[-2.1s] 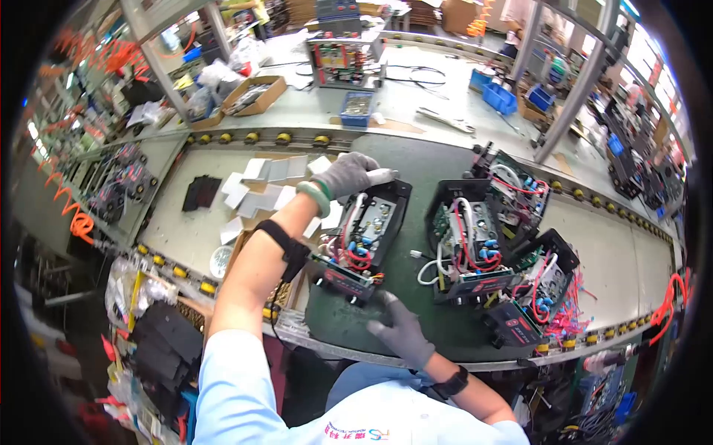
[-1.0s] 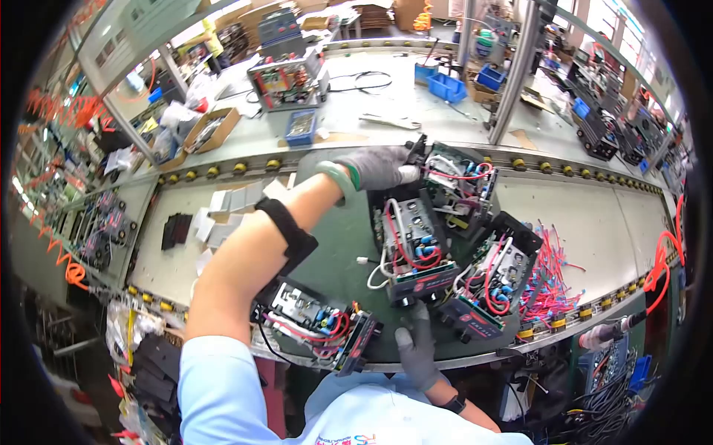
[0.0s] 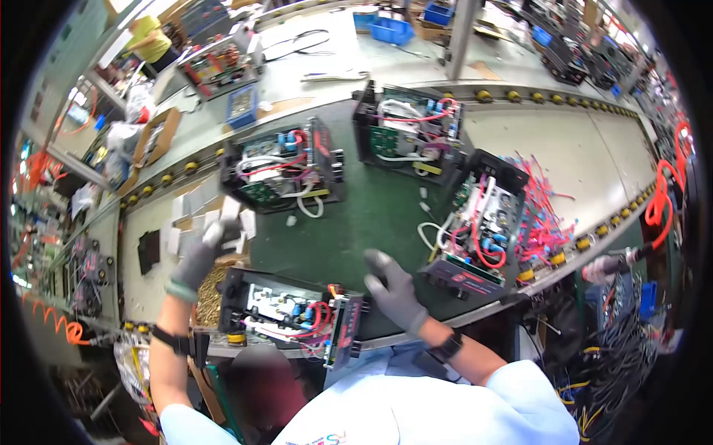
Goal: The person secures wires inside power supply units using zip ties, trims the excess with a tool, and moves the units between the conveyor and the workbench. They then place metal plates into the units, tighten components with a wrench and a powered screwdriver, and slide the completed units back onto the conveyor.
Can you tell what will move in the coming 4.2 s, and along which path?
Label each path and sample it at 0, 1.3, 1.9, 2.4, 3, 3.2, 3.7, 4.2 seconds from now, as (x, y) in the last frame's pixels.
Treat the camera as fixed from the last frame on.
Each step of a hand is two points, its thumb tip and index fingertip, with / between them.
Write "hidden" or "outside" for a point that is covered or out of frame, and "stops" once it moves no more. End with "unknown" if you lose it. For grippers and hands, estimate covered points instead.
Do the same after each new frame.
open black power supply unit: (292, 315) (295, 323) (284, 300) (283, 303) (315, 299) (355, 291) (375, 285) (370, 288)
open black power supply unit: (479, 227) (440, 268) (467, 239) (533, 230) stops
open black power supply unit: (411, 133) (411, 133) (411, 133) (411, 131) (468, 137) (493, 133) stops
green conveyor pallet: (362, 225) (362, 225) (362, 225) (362, 225) (402, 207) (424, 200) (436, 204) (436, 204)
left hand: (218, 223)/(236, 225) (233, 274)/(245, 284) (217, 298)/(230, 280) (232, 269)/(255, 262) (272, 267)/(291, 258) (303, 266)/(321, 266) (307, 282)/(336, 272) (304, 279)/(314, 268)
right hand: (369, 278)/(371, 254) (479, 317)/(492, 307) (502, 257)/(506, 244) (451, 177)/(460, 157) (504, 155)/(505, 147) (547, 137)/(544, 117) (453, 295)/(437, 258) (443, 306)/(444, 269)

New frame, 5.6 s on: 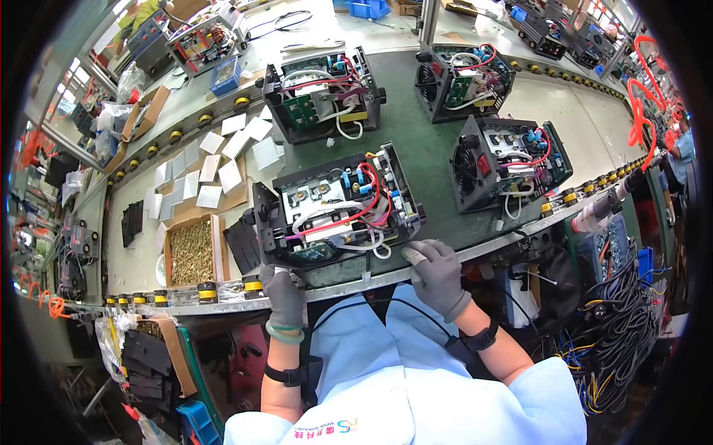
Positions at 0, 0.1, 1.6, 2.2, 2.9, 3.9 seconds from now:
open black power supply unit: (322, 97) (322, 97) (322, 97) (322, 97) (322, 97) (305, 92)
open black power supply unit: (510, 162) (510, 162) (510, 162) (508, 165) (496, 166) (487, 156)
left hand: (293, 266)/(288, 248) (291, 270)/(288, 252) (393, 230)/(384, 208) (378, 224)/(372, 209) (317, 59)/(320, 58) (332, 73)/(321, 66)
right hand: (416, 269)/(408, 254) (418, 268)/(409, 253) (546, 188)/(547, 158) (556, 159)/(551, 153) (556, 151)/(548, 143) (540, 154)/(536, 136)

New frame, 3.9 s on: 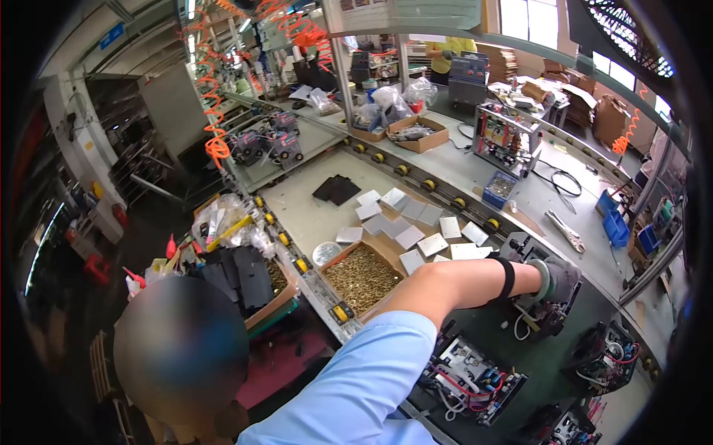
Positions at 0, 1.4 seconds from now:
open black power supply unit: (539, 287) (556, 307)
left hand: (564, 296)/(563, 281) (496, 382)/(504, 381)

